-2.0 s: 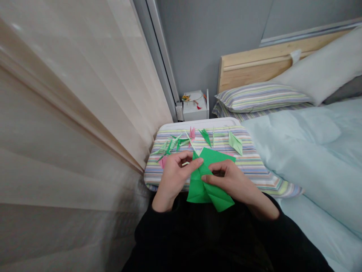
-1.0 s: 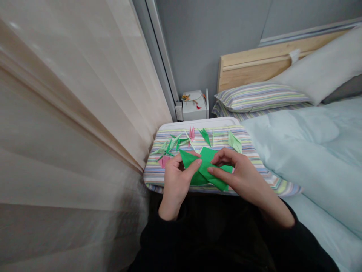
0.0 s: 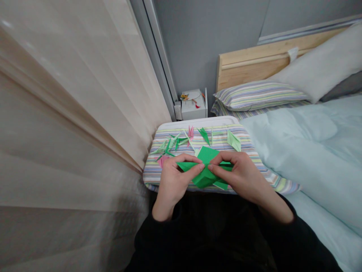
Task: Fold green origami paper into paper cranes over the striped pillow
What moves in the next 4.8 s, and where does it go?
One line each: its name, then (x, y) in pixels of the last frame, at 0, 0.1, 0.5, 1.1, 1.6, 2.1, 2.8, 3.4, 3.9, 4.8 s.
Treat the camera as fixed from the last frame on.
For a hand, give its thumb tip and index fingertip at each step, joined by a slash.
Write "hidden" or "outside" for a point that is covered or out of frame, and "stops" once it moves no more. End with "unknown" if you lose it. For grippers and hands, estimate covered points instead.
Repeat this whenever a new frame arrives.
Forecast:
creased green origami paper: (204, 173) (204, 173) (203, 177) (204, 178) (205, 179) (206, 185) (202, 178) (201, 181) (201, 181) (200, 166)
left hand: (204, 165)/(201, 164) (205, 165)/(202, 165) (205, 167)/(201, 164) (203, 162)/(201, 167) (202, 166)/(196, 172) (203, 166)/(192, 177) (201, 166)/(196, 169) (193, 159)/(185, 162) (199, 161)/(193, 165) (187, 157)/(182, 159)
right hand: (210, 166)/(212, 173) (210, 167)/(213, 174) (204, 173)/(205, 177) (204, 172)/(206, 178) (204, 174)/(208, 179) (201, 174)/(204, 178) (201, 176)/(211, 180) (200, 179)/(215, 183) (199, 177)/(210, 181) (215, 158)/(218, 161)

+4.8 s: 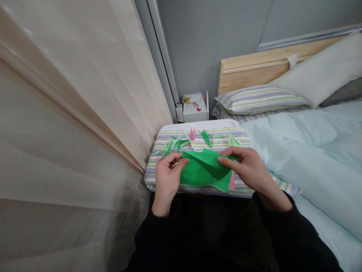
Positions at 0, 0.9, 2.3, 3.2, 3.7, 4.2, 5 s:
creased green origami paper: (203, 167) (206, 166) (201, 158) (215, 171) (203, 155) (207, 155) (207, 155)
left hand: (189, 158)/(185, 160) (200, 163)/(198, 160) (189, 151)/(187, 146) (206, 173)/(209, 173) (197, 157)/(194, 152) (195, 157)/(190, 156) (203, 161)/(200, 154)
right hand: (217, 159)/(220, 162) (218, 152)/(222, 141) (217, 156)/(221, 141) (224, 154)/(221, 151) (224, 150)/(229, 135) (228, 157)/(232, 157) (231, 151)/(234, 152)

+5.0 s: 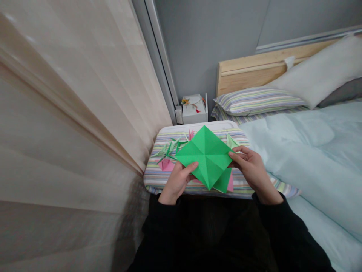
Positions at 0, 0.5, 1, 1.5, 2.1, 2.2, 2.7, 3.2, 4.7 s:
creased green origami paper: (205, 156) (211, 157) (212, 151) (206, 158) (207, 164) (209, 164) (208, 156) (209, 157) (191, 146)
left hand: (201, 162)/(198, 155) (204, 162)/(202, 165) (204, 167)/(202, 154) (199, 154)/(197, 159) (199, 162)/(201, 167) (201, 162)/(203, 164) (201, 159)/(206, 157) (203, 162)/(211, 163) (184, 146)/(190, 142)
right hand: (228, 152)/(232, 153) (215, 165)/(228, 140) (217, 156)/(220, 157) (215, 165)/(207, 156) (214, 161)/(208, 152) (212, 162)/(206, 162) (206, 160)/(209, 163) (215, 161)/(211, 150) (202, 162)/(210, 142)

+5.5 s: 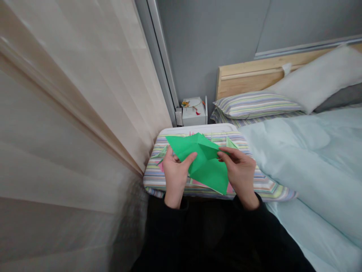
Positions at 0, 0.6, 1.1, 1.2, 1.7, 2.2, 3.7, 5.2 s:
creased green origami paper: (197, 147) (198, 144) (224, 136) (219, 137) (208, 151) (209, 173) (210, 198) (199, 142)
left hand: (198, 152)/(184, 142) (201, 158)/(195, 152) (207, 155)/(205, 153) (202, 154)/(201, 150) (204, 156)/(203, 154) (202, 155)/(206, 155) (213, 167)/(208, 165) (205, 152)/(208, 148)
right hand: (218, 152)/(218, 150) (216, 151)/(218, 156) (206, 157)/(206, 166) (204, 161)/(205, 172) (211, 157)/(210, 159) (207, 168)/(213, 170) (226, 162)/(224, 150) (224, 155)/(226, 143)

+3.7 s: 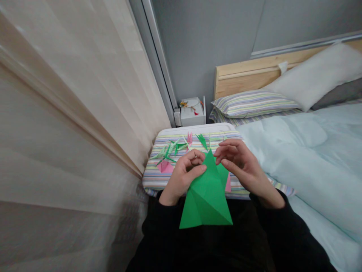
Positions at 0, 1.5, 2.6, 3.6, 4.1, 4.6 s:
creased green origami paper: (207, 196) (196, 142) (199, 144) (199, 140) (199, 146) (189, 153)
left hand: (210, 166)/(205, 164) (201, 151)/(205, 147) (201, 152)/(201, 152) (205, 149)/(195, 149) (206, 151)/(201, 154) (191, 154)/(187, 157)
right hand: (222, 161)/(220, 149) (221, 154)/(222, 142) (224, 153)/(219, 152) (220, 154)/(224, 154) (215, 157)/(220, 158) (216, 160)/(227, 145)

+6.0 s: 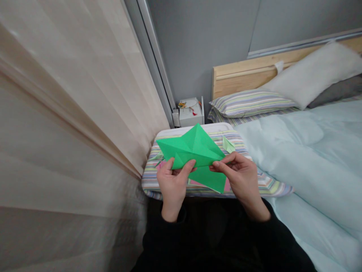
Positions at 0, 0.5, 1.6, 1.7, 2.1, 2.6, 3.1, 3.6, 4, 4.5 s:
creased green origami paper: (193, 149) (189, 149) (184, 148) (184, 147) (185, 150) (184, 150) (180, 151) (181, 150) (182, 151) (185, 154)
left hand: (194, 160)/(187, 166) (189, 160)/(179, 170) (186, 164)/(174, 178) (186, 163)/(174, 178) (185, 161)/(175, 172) (185, 163)/(174, 176) (182, 163)/(171, 176) (184, 166)/(176, 174) (184, 165)/(174, 176) (190, 170)/(185, 167)
right hand: (212, 162)/(219, 166) (217, 161)/(222, 162) (219, 165)/(223, 155) (218, 164)/(221, 158) (218, 164)/(221, 157) (217, 164)/(219, 160) (220, 163)/(221, 154) (221, 160)/(222, 159) (217, 165)/(218, 161) (218, 161)/(220, 159)

